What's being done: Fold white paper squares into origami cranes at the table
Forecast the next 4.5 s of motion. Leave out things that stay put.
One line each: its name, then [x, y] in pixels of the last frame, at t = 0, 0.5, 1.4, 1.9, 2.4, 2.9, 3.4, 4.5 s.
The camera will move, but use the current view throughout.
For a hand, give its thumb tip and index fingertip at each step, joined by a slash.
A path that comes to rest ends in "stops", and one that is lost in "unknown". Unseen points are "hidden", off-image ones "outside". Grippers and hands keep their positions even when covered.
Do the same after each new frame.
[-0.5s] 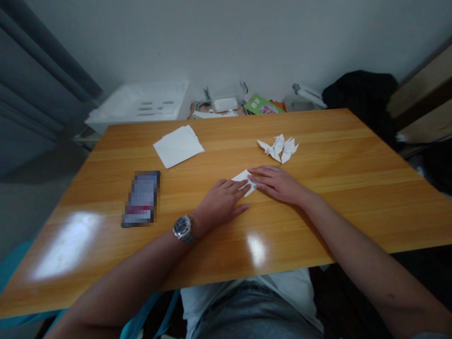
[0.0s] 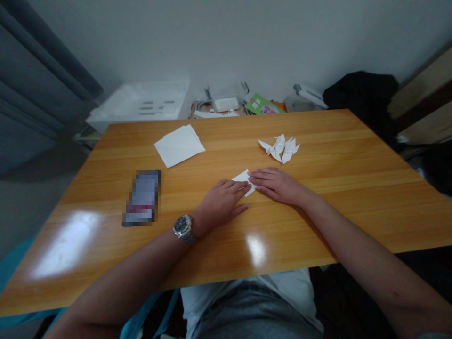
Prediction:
left hand: [250, 206]/[251, 187] [238, 196]/[246, 186] [241, 200]/[246, 186] [242, 202]/[247, 188] [242, 202]/[247, 188] [243, 202]/[247, 188] [243, 199]/[246, 189] [238, 191]/[237, 184]
right hand: [258, 188]/[246, 182] [258, 199]/[246, 188] [258, 196]/[247, 186] [261, 182]/[251, 177] [257, 188]/[246, 175] [258, 180]/[249, 170] [256, 183]/[249, 173] [251, 195]/[245, 184]

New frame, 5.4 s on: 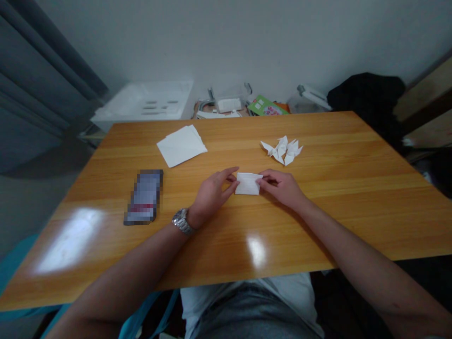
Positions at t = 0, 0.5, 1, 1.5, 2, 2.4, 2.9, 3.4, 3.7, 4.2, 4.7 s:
left hand: [237, 183]/[237, 170] [247, 203]/[253, 188] [245, 200]/[246, 190] [243, 197]/[246, 186] [247, 204]/[249, 195] [248, 208]/[253, 199] [248, 210]/[253, 203] [250, 210]/[258, 197] [250, 210]/[257, 197] [250, 210]/[256, 196] [250, 214]/[258, 201]
right hand: [257, 181]/[256, 181] [259, 180]/[259, 183] [260, 183]/[252, 182] [255, 189]/[249, 190] [256, 187]/[253, 186] [256, 184]/[255, 184] [257, 182]/[259, 182] stops

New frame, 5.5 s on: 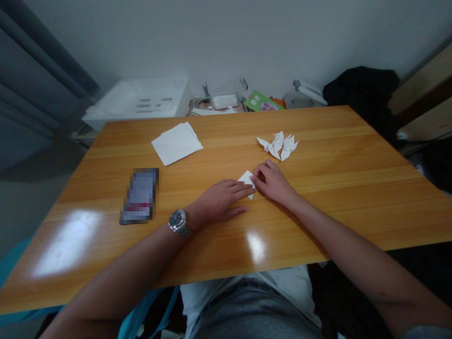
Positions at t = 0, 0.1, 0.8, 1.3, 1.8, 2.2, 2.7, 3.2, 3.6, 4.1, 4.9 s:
left hand: [248, 210]/[255, 194] [249, 210]/[256, 192] [245, 211]/[254, 199] [245, 211]/[254, 199] [246, 214]/[255, 200] [245, 217]/[255, 204] [245, 218]/[255, 204] [246, 207]/[252, 191] [239, 195]/[240, 184] stops
right hand: [253, 177]/[255, 178] [253, 176]/[255, 178] [253, 177]/[256, 178] [252, 184]/[256, 178] [257, 172]/[259, 174] [253, 181]/[259, 176] [257, 172]/[258, 174] [251, 180]/[245, 176] [252, 182]/[244, 178] [250, 186]/[243, 180] [248, 188]/[243, 183]

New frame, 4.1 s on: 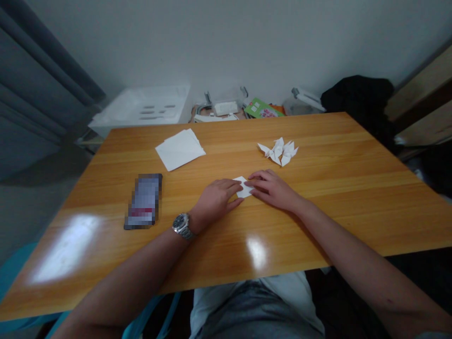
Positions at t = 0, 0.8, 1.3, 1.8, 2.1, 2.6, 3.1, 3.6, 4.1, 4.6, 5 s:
left hand: [242, 199]/[243, 189] [243, 200]/[243, 191] [240, 191]/[239, 190] [239, 191]/[242, 189] [243, 200]/[248, 191] [244, 204]/[247, 192] stops
right hand: [251, 191]/[244, 184] [250, 193]/[244, 188] [248, 193]/[244, 189] [250, 189]/[244, 190] [253, 187]/[247, 186] [258, 189]/[248, 185] [259, 187]/[248, 183] [260, 184]/[251, 179] stops

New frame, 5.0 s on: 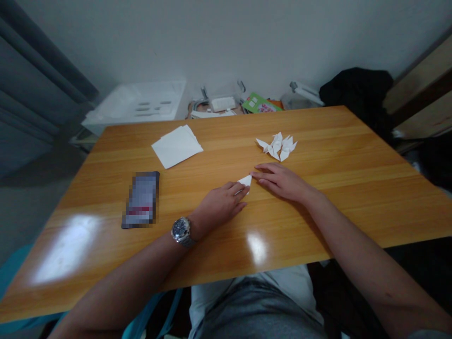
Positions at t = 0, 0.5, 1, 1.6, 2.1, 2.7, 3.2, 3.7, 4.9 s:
left hand: [245, 204]/[249, 190] [245, 204]/[249, 190] [245, 204]/[249, 190] [245, 203]/[249, 190] [243, 200]/[248, 191] [245, 204]/[250, 191] [245, 204]/[250, 191] [245, 205]/[251, 190] [241, 214]/[246, 196]
right hand: [261, 182]/[250, 176] [260, 183]/[249, 176] [259, 186]/[247, 179] [259, 183]/[250, 170] [257, 181]/[249, 176] [255, 180]/[255, 182] [253, 181]/[256, 180] [250, 184]/[255, 179] [250, 177]/[257, 176]

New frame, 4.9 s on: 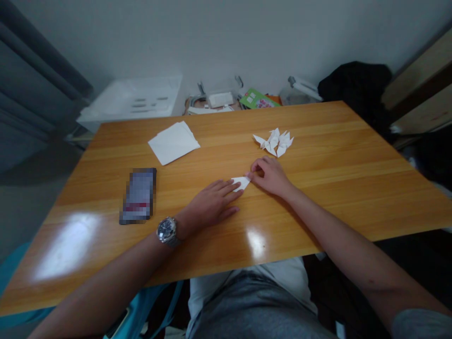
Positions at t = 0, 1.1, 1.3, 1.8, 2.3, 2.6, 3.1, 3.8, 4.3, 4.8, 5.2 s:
left hand: [238, 210]/[243, 193] [237, 211]/[240, 193] [237, 213]/[240, 194] [231, 194]/[231, 178] [233, 190]/[235, 176] [238, 192]/[237, 177] [237, 188]/[239, 175] [237, 179]/[235, 178] [235, 179]/[232, 179] [234, 179]/[235, 175] [235, 178]/[237, 180]
right hand: [247, 174]/[254, 173] [252, 172]/[255, 173] [250, 176]/[247, 174] [247, 187]/[241, 181] [245, 189]/[239, 185] [245, 179]/[241, 172] [245, 181]/[244, 172] [241, 181]/[240, 174] [236, 179]/[238, 180] [240, 178]/[243, 181] [240, 178]/[241, 179]

